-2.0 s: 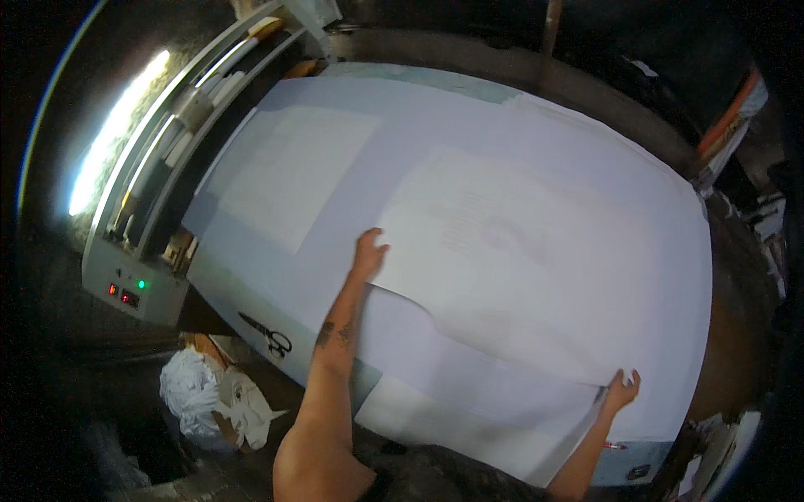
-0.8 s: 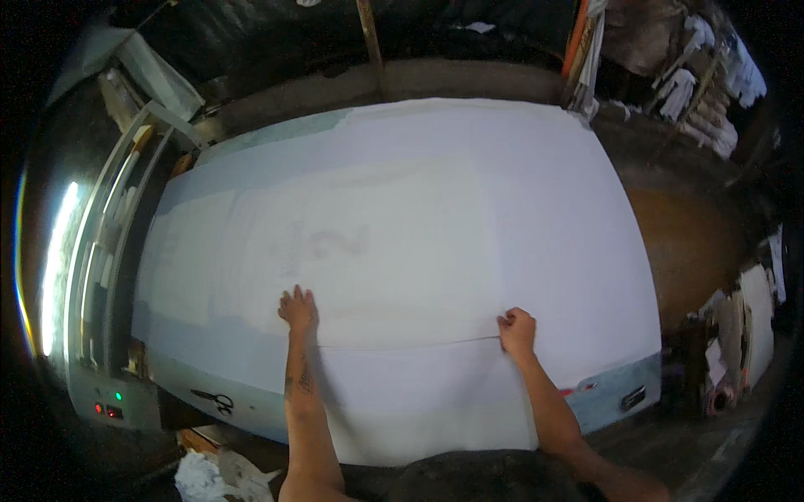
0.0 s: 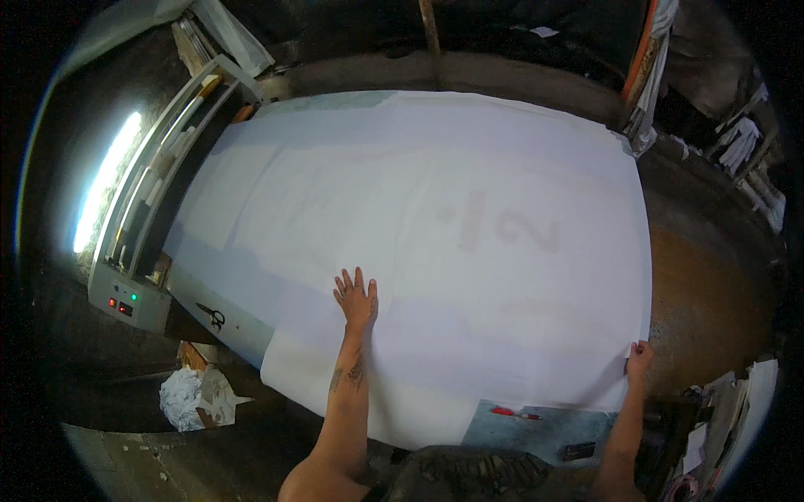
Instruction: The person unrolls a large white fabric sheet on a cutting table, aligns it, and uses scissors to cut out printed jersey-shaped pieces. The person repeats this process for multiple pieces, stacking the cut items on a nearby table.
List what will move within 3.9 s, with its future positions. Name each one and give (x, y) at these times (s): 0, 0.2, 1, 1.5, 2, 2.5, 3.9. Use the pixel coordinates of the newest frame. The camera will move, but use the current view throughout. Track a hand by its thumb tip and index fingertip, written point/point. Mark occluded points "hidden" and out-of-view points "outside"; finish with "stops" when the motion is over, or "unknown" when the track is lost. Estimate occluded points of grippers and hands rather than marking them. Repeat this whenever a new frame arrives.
black scissors: (212, 315) (212, 315) (212, 315) (212, 315) (212, 315) (212, 315) (222, 333)
red marker pen: (513, 413) (513, 413) (496, 412) (649, 331) (636, 328) (531, 421) (531, 421)
left hand: (374, 281)/(355, 268) (403, 285)/(389, 267) (478, 305)/(463, 280) (490, 320)/(472, 290) (483, 320)/(466, 290) (470, 331)/(455, 305) (166, 340)/(168, 338)
right hand: (633, 344)/(637, 345) (637, 346)/(640, 346) (502, 428)/(509, 414) (636, 327)/(647, 325) (625, 333)/(631, 334) (548, 427)/(548, 418) (222, 343)/(224, 336)

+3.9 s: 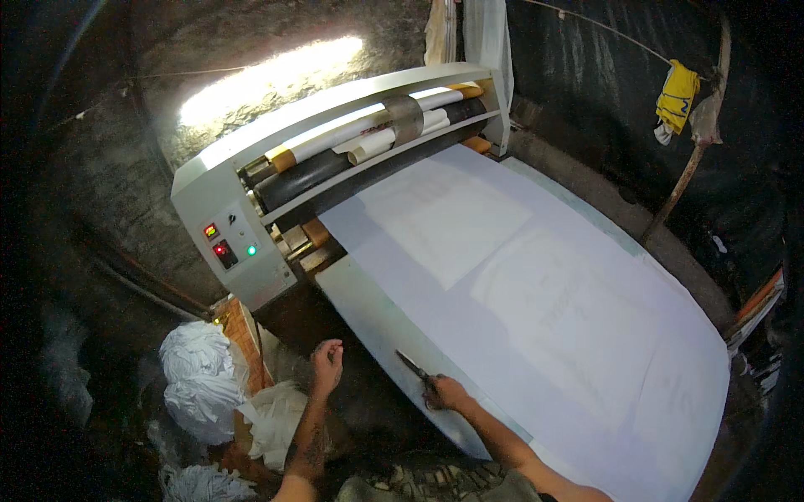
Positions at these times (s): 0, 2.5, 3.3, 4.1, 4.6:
left hand: (339, 346)/(338, 343) (705, 433)/(707, 427) unknown
right hand: (429, 392)/(430, 383) outside unknown

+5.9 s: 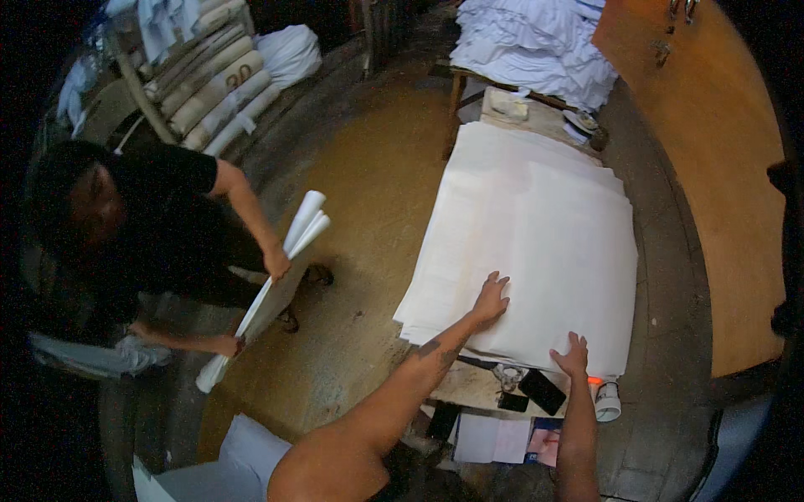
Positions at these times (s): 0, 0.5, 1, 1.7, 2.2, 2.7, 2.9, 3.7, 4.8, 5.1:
large white fabric sheet: (226, 471) (226, 471) (226, 471) outside hidden outside stops
blank cream paper sheet: (563, 270) (545, 287) stops
left hand: (506, 299)/(506, 278) (337, 471)/(323, 464) outside outside unknown
right hand: (551, 353)/(571, 332) (549, 334)/(569, 310) (443, 412)/(439, 402) outside outside unknown

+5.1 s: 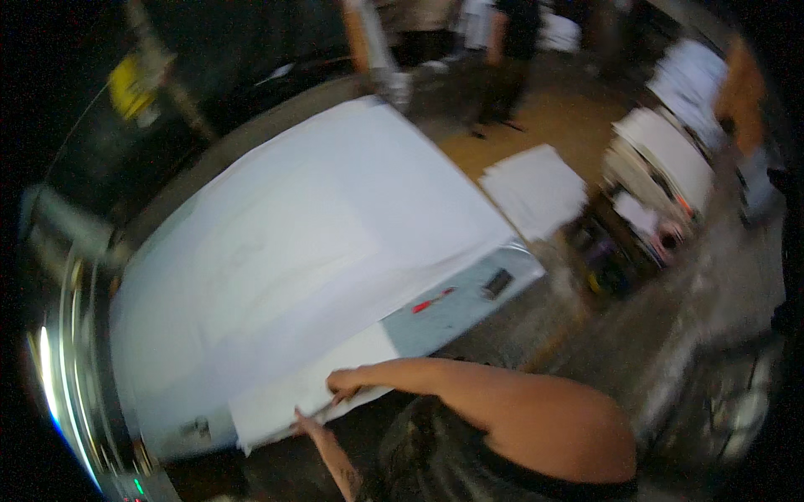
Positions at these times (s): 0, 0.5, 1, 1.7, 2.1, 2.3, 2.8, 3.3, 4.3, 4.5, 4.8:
TRESTON 18 printed jersey sheets: (308, 389) (296, 400) (320, 394) (290, 477) (211, 291) (261, 261) (306, 297) (288, 322) (195, 326) (180, 338) (174, 346)
left hand: (293, 402)/(294, 412) (320, 399)/(311, 397) (393, 377)/(373, 372) (392, 393)/(375, 393) (417, 404)/(394, 398) (385, 367)/(367, 350) (341, 383)/(326, 384) (307, 411)/(281, 411) (159, 336)/(142, 320) (176, 376)/(160, 372) (199, 407)/(185, 400)
right hand: (335, 406)/(341, 394) (349, 383)/(348, 373) (376, 395)/(371, 398) outside/(150, 487) (225, 146)/(232, 151) (350, 199)/(351, 207) (392, 281)/(394, 277) (421, 285)/(422, 280) (328, 401)/(323, 389) (262, 415)/(262, 405) (213, 417)/(216, 414)

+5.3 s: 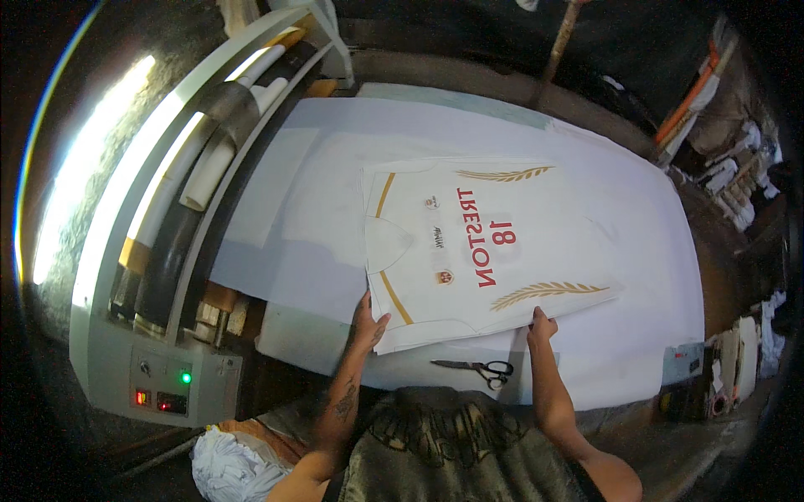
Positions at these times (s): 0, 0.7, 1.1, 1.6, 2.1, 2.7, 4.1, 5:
black scissors: (479, 369) (479, 369) (479, 369) (470, 338) (499, 339) (509, 308) (446, 319) (409, 262)
TRESTON 18 printed jersey sheets: (484, 241) (483, 242) (482, 241) (480, 240) (485, 232) (489, 230) (479, 221) (482, 217)
white paper offcut strip: hidden hidden hidden hidden hidden hidden (391, 320) (404, 337)
left hand: (388, 315)/(368, 292) (387, 295)/(375, 280) (385, 293)/(374, 279) (384, 292)/(373, 281) (433, 310)/(430, 308) (449, 310)/(439, 308) (392, 304)/(389, 305) (404, 324)/(402, 325)
right hand: (536, 308)/(541, 310) (526, 312)/(529, 315) (526, 313)/(526, 315) (500, 355)/(503, 342) (515, 366)/(508, 359) (496, 323)/(498, 345) (451, 352)/(462, 366) (405, 291)/(416, 315)

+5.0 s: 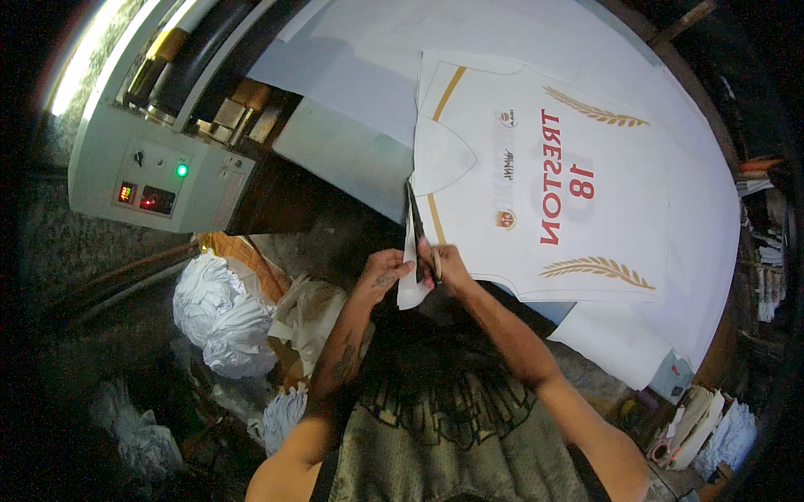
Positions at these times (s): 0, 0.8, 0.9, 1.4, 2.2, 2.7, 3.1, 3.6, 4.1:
black scissors: (422, 236) (513, 270) (522, 269) (600, 283) (468, 261) (461, 252) (423, 186) (553, 311) (575, 328)
TRESTON 18 printed jersey sheets: (553, 179) (553, 180) (560, 177) (573, 171) (579, 173) (579, 169) (575, 164) (575, 176) (577, 171)
white paper offcut strip: hidden hidden hidden hidden (416, 178) (411, 191) (401, 217) hidden hidden
left hand: (413, 265)/(412, 261) (362, 310)/(355, 295) (405, 274)/(411, 278) (432, 181)/(429, 181) (433, 200)/(432, 200) (436, 214)/(433, 214) (409, 251)/(410, 249) (301, 336)/(290, 336) (434, 211)/(451, 231)
right hand: (420, 239)/(426, 269) (488, 277)/(489, 282) (496, 278)/(497, 282) (581, 294)/(585, 301) (483, 264)/(482, 288) (474, 266)/(488, 286) (431, 194)/(448, 215) (524, 311)/(528, 320) (552, 308)/(550, 315)

